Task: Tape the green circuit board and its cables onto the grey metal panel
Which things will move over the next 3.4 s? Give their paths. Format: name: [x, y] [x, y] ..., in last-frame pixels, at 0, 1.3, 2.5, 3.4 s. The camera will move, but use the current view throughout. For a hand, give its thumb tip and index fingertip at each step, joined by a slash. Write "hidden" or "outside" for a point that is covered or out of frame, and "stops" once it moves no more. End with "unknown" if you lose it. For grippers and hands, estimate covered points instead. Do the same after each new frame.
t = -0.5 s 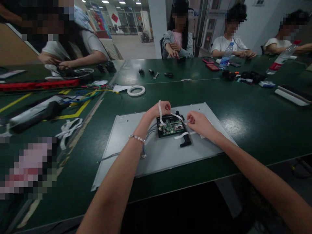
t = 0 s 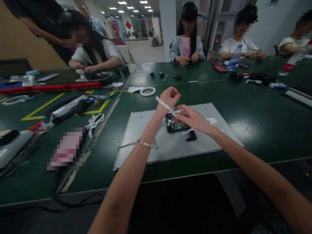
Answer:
grey metal panel: [175, 133] [175, 133] [175, 133] [184, 134]
white tape strip: [166, 106] [159, 128] [165, 131] [165, 131]
left hand: [179, 95]/[178, 95] [160, 131]/[163, 127] [180, 115]/[181, 111] [150, 105]/[152, 98]
right hand: [176, 116]/[175, 112] [167, 138]/[162, 137] [198, 126]/[191, 119] [212, 145]/[205, 127]

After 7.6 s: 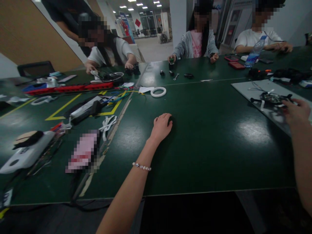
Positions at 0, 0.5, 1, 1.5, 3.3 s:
green circuit board with black bracket and cables: hidden hidden [283, 92] [199, 125] hidden
white tape strip: hidden hidden hidden [209, 114] [161, 138]
white tape strip: hidden hidden [265, 95] [208, 141] hidden
left hand: [171, 121]/[173, 116] [171, 121]/[173, 116] [172, 121]/[174, 116] [180, 114]/[183, 113] unknown

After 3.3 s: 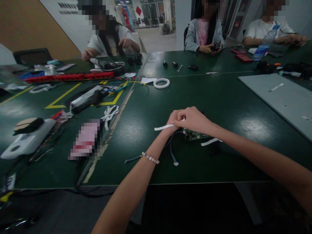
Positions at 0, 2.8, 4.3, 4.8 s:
grey metal panel: [288, 103] hidden [241, 119] [232, 119]
green circuit board with black bracket and cables: hidden [196, 132] [194, 125] [193, 124]
white tape strip: [164, 127] [166, 125] [161, 120] [160, 120]

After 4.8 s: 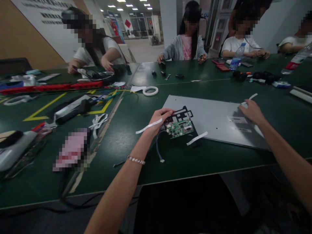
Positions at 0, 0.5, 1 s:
grey metal panel: [214, 121] [205, 122] [183, 131]
white tape strip: [197, 138] [198, 139] [185, 156]
right hand: [240, 105]/[243, 99] [229, 106]/[231, 98] [206, 108]/[207, 99]

